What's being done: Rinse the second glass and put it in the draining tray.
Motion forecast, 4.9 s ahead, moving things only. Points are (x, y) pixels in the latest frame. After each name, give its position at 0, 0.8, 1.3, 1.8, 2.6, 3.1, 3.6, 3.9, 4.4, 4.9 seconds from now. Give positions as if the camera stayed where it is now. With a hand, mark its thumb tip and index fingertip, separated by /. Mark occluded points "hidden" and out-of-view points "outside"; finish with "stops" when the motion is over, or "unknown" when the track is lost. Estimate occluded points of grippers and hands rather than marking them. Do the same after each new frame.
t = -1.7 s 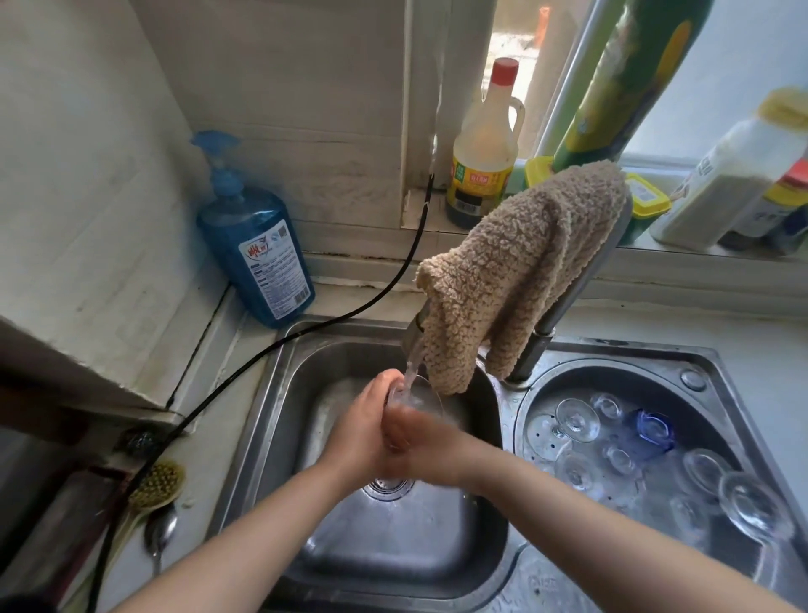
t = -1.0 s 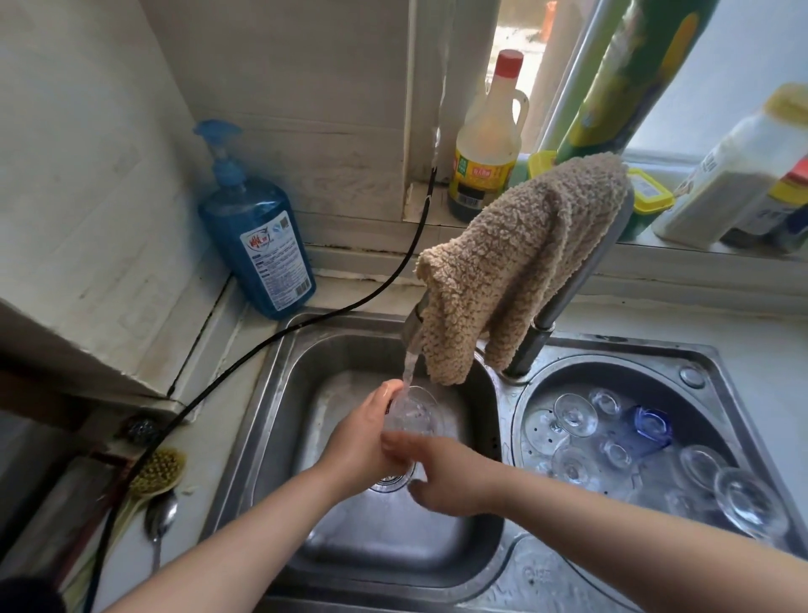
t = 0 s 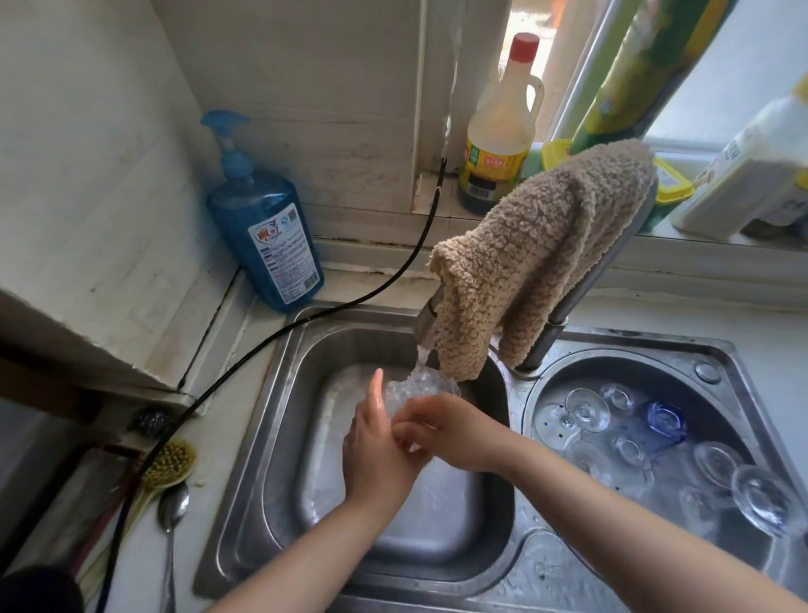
clear stemmed glass: (418, 396) (396, 401) (407, 388) (401, 376) (396, 422) (397, 390) (405, 401) (400, 413) (403, 399) (410, 393)
left hand: (431, 444)/(381, 370) (424, 442)/(404, 373) (398, 372)/(427, 377) (395, 355)/(415, 372) (392, 359)/(410, 384) (378, 372)/(425, 385) (384, 368)/(443, 400) (383, 380)/(433, 411) (417, 441)/(393, 374) (418, 436)/(398, 358)
right hand: (399, 425)/(392, 434) (425, 439)/(392, 433) (396, 378)/(402, 355) (405, 376)/(413, 342) (391, 365)/(388, 369) (404, 377)/(418, 364) (423, 368)/(411, 381) (407, 363)/(438, 406) (386, 444)/(367, 401) (398, 466)/(374, 399)

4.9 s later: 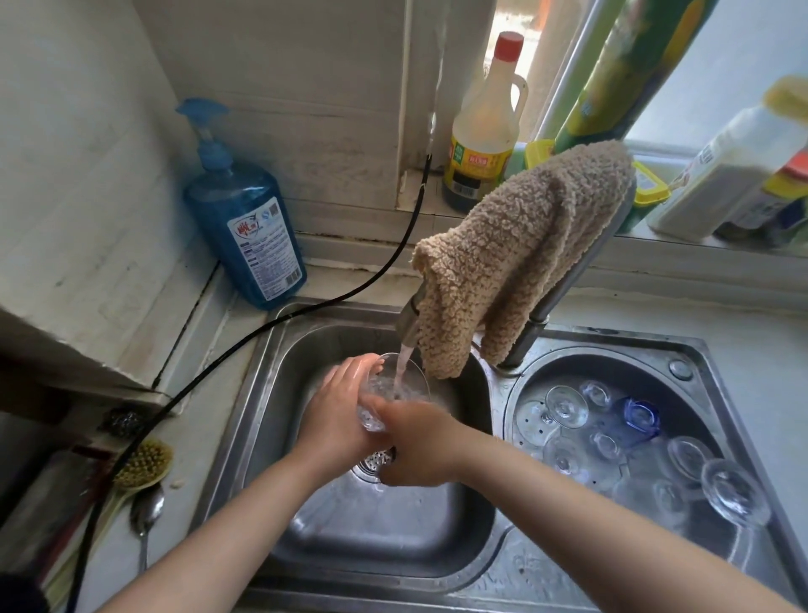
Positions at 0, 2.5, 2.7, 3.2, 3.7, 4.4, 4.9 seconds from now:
clear stemmed glass: (393, 391) (401, 392) (385, 384) (396, 410) (481, 442) (660, 499) (604, 510)
left hand: (400, 434)/(381, 355) (395, 357)/(409, 376) (389, 359)/(372, 387) (402, 362)/(393, 385) (466, 427)/(475, 431) (544, 548)/(516, 458) (541, 548)/(519, 461)
right hand: (380, 464)/(356, 396) (381, 367)/(383, 378) (396, 371)/(378, 391) (404, 380)/(388, 386) (481, 453)/(488, 443) (599, 537)/(622, 489) (605, 519)/(597, 479)

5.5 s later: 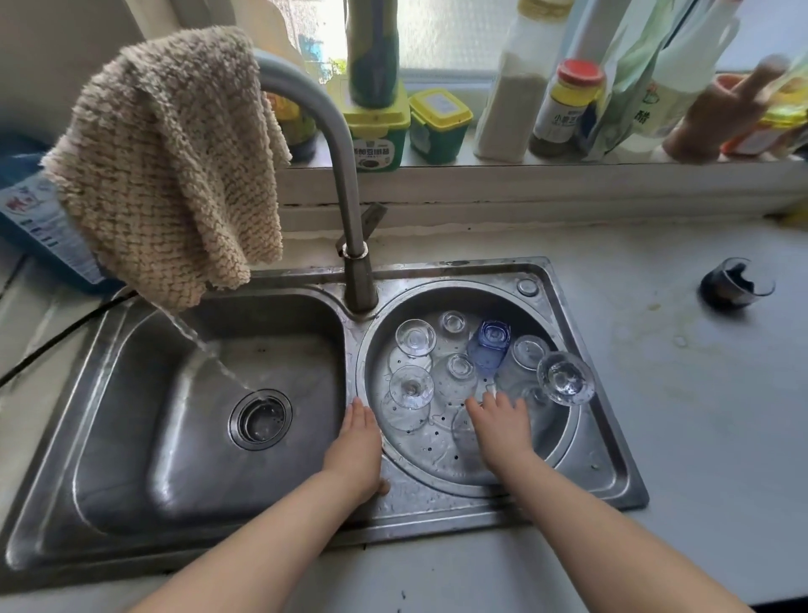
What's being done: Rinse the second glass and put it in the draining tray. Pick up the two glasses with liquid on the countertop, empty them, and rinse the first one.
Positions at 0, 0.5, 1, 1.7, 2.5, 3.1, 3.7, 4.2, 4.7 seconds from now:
tall clear glass tumbler: outside outside outside outside outside outside (562, 480) (323, 423) (223, 385)
short glass with dark liquid: (734, 284) (734, 284) (734, 284) (734, 284) (734, 284) (749, 330) (428, 574) (151, 552) (134, 434)
left hand: (395, 472)/(364, 392) (397, 471)/(364, 394) (564, 401)/(532, 360) outside (757, 304)/(725, 261) outside/(715, 285) (517, 574)/(381, 499) (215, 541)/(120, 493) (169, 442)/(132, 399)
right hand: (489, 427)/(471, 392) (487, 440)/(468, 392) (596, 514)/(609, 479) outside outside outside (572, 565)/(578, 472) (302, 480)/(309, 409) (195, 416)/(194, 371)

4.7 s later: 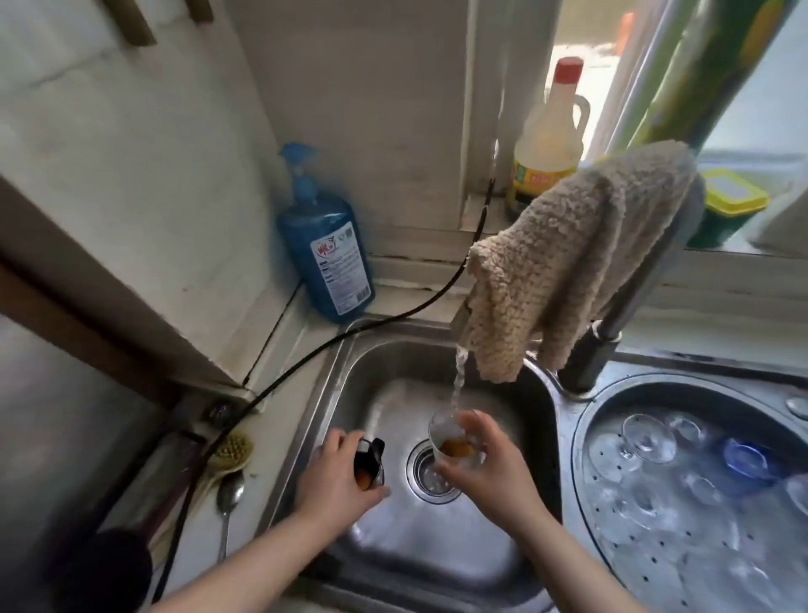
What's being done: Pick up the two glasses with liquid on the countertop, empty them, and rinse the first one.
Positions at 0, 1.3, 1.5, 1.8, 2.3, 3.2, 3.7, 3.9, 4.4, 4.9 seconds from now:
tall clear glass tumbler: (456, 442) (448, 413) (447, 406) (438, 412) (434, 425) (419, 436) (428, 459) (441, 419) (450, 405) (441, 414)
short glass with dark liquid: (366, 464) (370, 441) stops
left hand: (398, 483)/(367, 429) (468, 460)/(451, 381) (466, 447)/(449, 396) (424, 438)/(428, 381) (421, 459)/(430, 390) (433, 478)/(419, 432) (450, 485)/(424, 447) (446, 463)/(433, 409) (444, 425)/(453, 374) (442, 443)/(443, 392)
right hand: (438, 470)/(450, 427) (423, 448)/(439, 400) (434, 413)/(463, 374) (438, 468)/(423, 423) (467, 440)/(430, 430) (446, 440)/(444, 432) (477, 438)/(469, 421) (481, 430)/(450, 405) (466, 458)/(435, 426) (471, 429)/(469, 429)

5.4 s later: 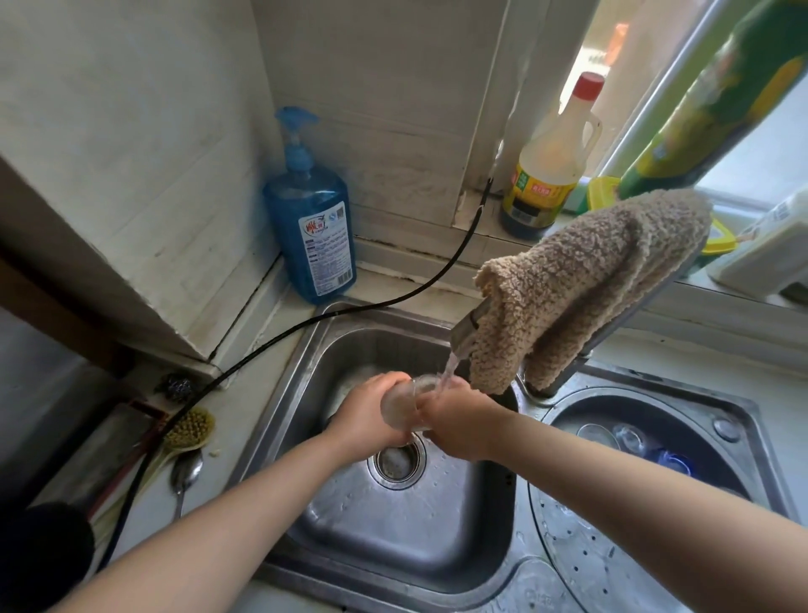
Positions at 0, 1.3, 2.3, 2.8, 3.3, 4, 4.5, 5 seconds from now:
tall clear glass tumbler: (413, 403) (418, 416) (429, 399) (410, 402) (405, 413) (399, 418) (396, 417) (423, 419)
left hand: (410, 435)/(409, 378) (401, 386)/(435, 415) (428, 423)/(415, 369) (412, 423)/(410, 376) (399, 426)/(420, 386) (394, 444)/(394, 382) (381, 462)/(386, 417) (440, 438)/(439, 456)
right hand: (424, 426)/(405, 415) (448, 381)/(453, 382) (431, 432)/(415, 397) (391, 426)/(378, 401) (388, 424)/(370, 399) (395, 418)/(383, 414) (405, 442)/(386, 427) (441, 356)/(437, 364)

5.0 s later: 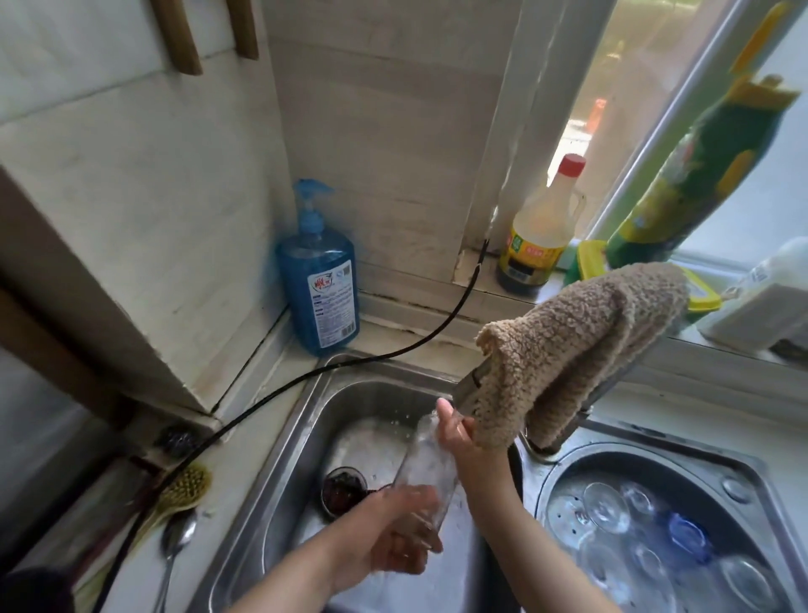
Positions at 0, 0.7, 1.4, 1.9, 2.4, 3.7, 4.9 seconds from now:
tall clear glass tumbler: (425, 478) (419, 492) (420, 461) (405, 454) (415, 455) (416, 474) (418, 456)
left hand: (444, 498)/(442, 519) (414, 465)/(439, 543) (405, 478)/(417, 441) (387, 463)/(401, 425) (396, 464)/(408, 424) (417, 478)/(456, 495) (421, 511)/(407, 458)
right hand: (443, 411)/(440, 420) (421, 431)/(424, 450) (458, 511)/(413, 483) (385, 499)/(369, 438) (389, 480)/(381, 448) (439, 415)/(422, 424) (413, 472)/(427, 471)

